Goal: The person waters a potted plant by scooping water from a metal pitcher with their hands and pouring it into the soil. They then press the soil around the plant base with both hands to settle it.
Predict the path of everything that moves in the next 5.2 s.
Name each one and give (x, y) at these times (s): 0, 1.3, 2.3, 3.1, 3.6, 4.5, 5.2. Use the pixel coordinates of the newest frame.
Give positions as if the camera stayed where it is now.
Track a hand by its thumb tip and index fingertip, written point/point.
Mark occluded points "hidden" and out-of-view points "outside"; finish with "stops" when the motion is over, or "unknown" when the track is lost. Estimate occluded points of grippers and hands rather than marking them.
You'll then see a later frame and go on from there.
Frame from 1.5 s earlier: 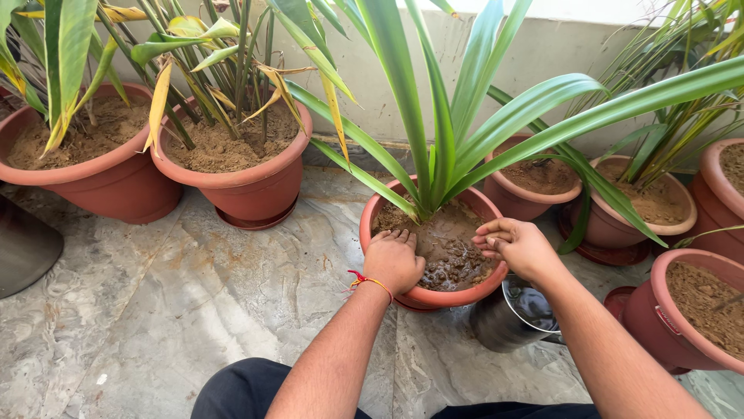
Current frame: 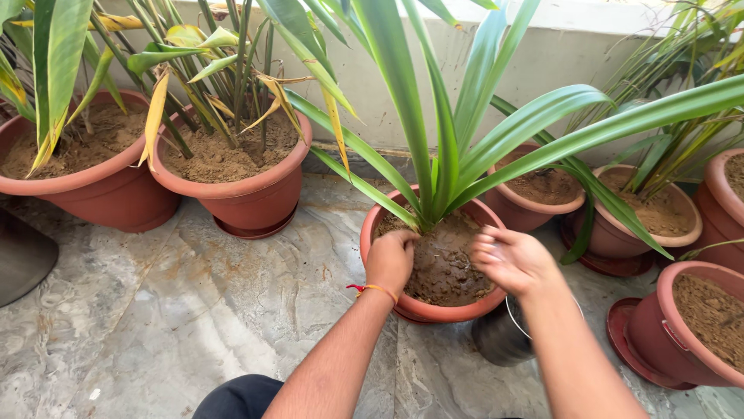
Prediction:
left hand: (410, 241)/(415, 236) (423, 222)/(416, 221) (425, 215)/(419, 203) (474, 169)/(445, 137) (462, 163)/(459, 160) (479, 170)/(470, 155) (429, 210)/(413, 181)
right hand: (488, 229)/(492, 236) (444, 225)/(442, 232) (555, 276)/(552, 277) (503, 128)/(497, 129) (497, 106)/(477, 127) (525, 147)/(504, 156) (523, 287)/(518, 290)

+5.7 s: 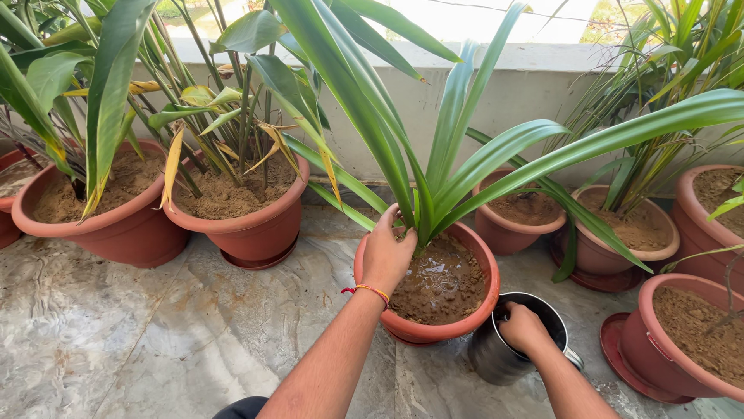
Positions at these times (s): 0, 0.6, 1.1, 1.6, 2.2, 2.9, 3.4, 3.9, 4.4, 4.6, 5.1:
left hand: (415, 227)/(407, 204) (410, 214)/(403, 200) (412, 211)/(407, 209) (414, 216)/(409, 204) (417, 223)/(413, 213) (414, 224)/(412, 215) (409, 265)/(408, 263) (411, 279)/(410, 277) (411, 280)/(408, 279) (412, 282)/(409, 281) (420, 299)/(411, 264)
right hand: (502, 322)/(502, 306) (520, 301)/(516, 302) (456, 216)/(440, 213) (439, 177)/(420, 179) (423, 155)/(413, 167) (419, 206)/(407, 200) (500, 273)/(493, 272) (510, 328)/(507, 319) (512, 313)/(508, 317) (527, 301)/(527, 304) (513, 247)/(509, 251)

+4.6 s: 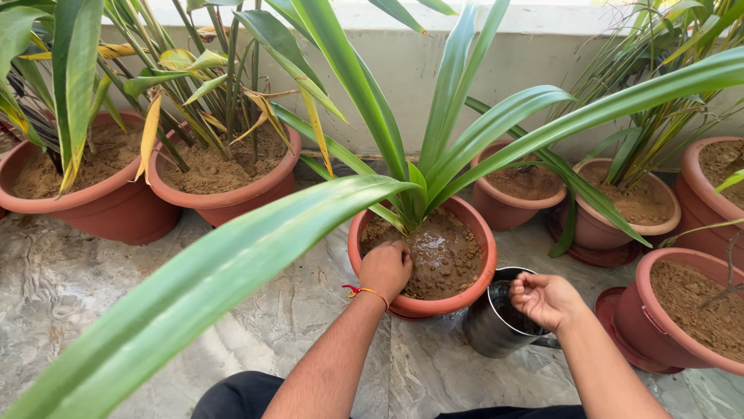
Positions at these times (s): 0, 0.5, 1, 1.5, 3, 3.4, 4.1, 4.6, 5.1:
terracotta-colored pot with long strap-leaved plant: (422, 247) (422, 247) (422, 247) (422, 247) (422, 247) (422, 247) (422, 247) (416, 243) (404, 235)
left hand: (407, 257)/(405, 256) (416, 273)/(407, 238) (421, 237)/(420, 231) (419, 220)/(418, 222) (399, 250)/(385, 222) (400, 247)/(385, 227) (409, 257)/(393, 235) (399, 255)/(389, 235) (380, 246)/(366, 230)
right hand: (524, 275)/(523, 279) (512, 221)/(507, 224) (458, 182)/(448, 190) (447, 203)/(436, 207) (450, 239)/(428, 215) (451, 242)/(434, 222) (476, 229)/(475, 223) (475, 233)/(479, 230) (462, 243)/(474, 250)

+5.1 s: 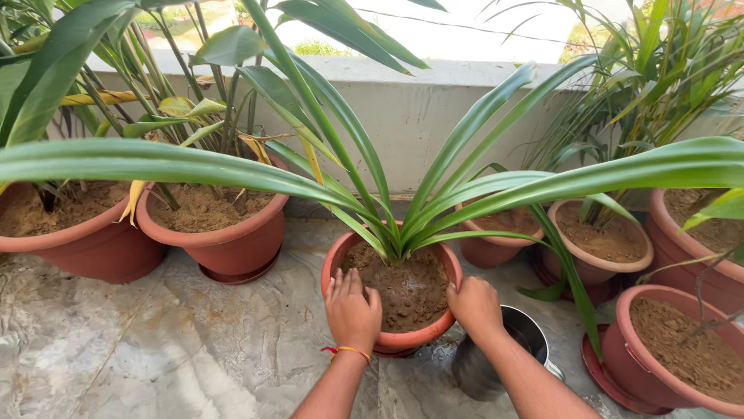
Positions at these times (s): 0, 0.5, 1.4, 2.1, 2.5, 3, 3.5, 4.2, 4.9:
left hand: (368, 288)/(354, 271) (394, 296)/(385, 277) (397, 251)/(401, 251) (388, 241)/(392, 241) (387, 245)/(390, 244) (386, 245)/(390, 243) (379, 267)/(381, 266) (383, 282)/(385, 274) (378, 273)/(386, 268)
right hand: (450, 284)/(462, 292) (496, 321)/(495, 322) (448, 253)/(455, 259) (414, 158)/(423, 167) (407, 170)/(408, 173) (401, 186)/(397, 196) (430, 205)/(422, 220) (509, 319)/(501, 325) (501, 336)/(495, 343)

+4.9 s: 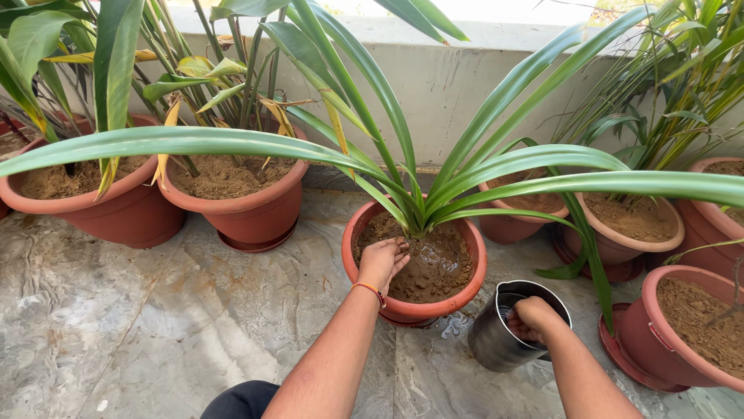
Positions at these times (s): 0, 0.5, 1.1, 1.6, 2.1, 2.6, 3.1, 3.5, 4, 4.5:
left hand: (396, 244)/(404, 239) (392, 216)/(408, 216) (390, 178)/(412, 178) (377, 189)/(413, 198) (403, 249)/(398, 236) (421, 276)/(409, 251) (425, 279)/(410, 252) (423, 276)/(410, 249) (404, 230)/(413, 232) (408, 210)/(416, 218)
right hand: (515, 309)/(509, 316) (476, 228)/(463, 222) (434, 176)/(420, 185) (437, 196)/(427, 197) (448, 256)/(447, 254) (488, 251)/(486, 247) (507, 307)/(507, 301) (519, 283)/(520, 286) (438, 215)/(429, 217) (419, 201)/(410, 208)

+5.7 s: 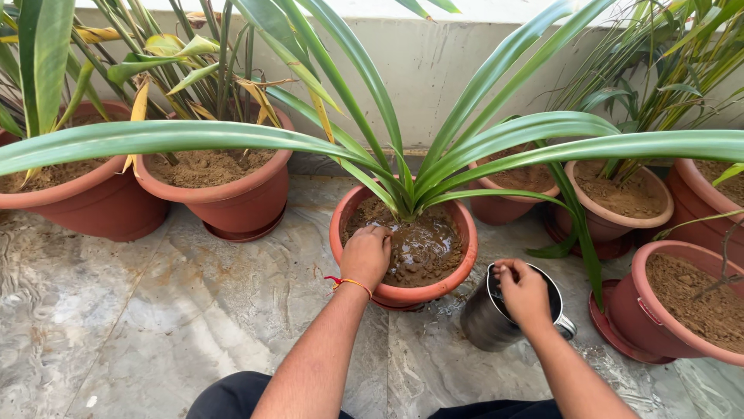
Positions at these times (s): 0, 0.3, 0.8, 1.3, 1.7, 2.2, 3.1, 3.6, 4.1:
left hand: (389, 238)/(389, 235) (385, 239)/(387, 235) (385, 240)/(388, 234) (385, 240)/(387, 235) (385, 241)/(385, 237) (384, 242)/(386, 237) (387, 246)/(387, 234) (397, 252)/(397, 232) (399, 254)/(403, 238)
right hand: (504, 269)/(497, 265) (501, 275)/(498, 271) (496, 285)/(488, 290) (472, 207)/(471, 210) (439, 121)/(448, 123) (426, 110)/(431, 125) (416, 136)/(411, 149) (456, 249)/(438, 232) (441, 255)/(419, 241)

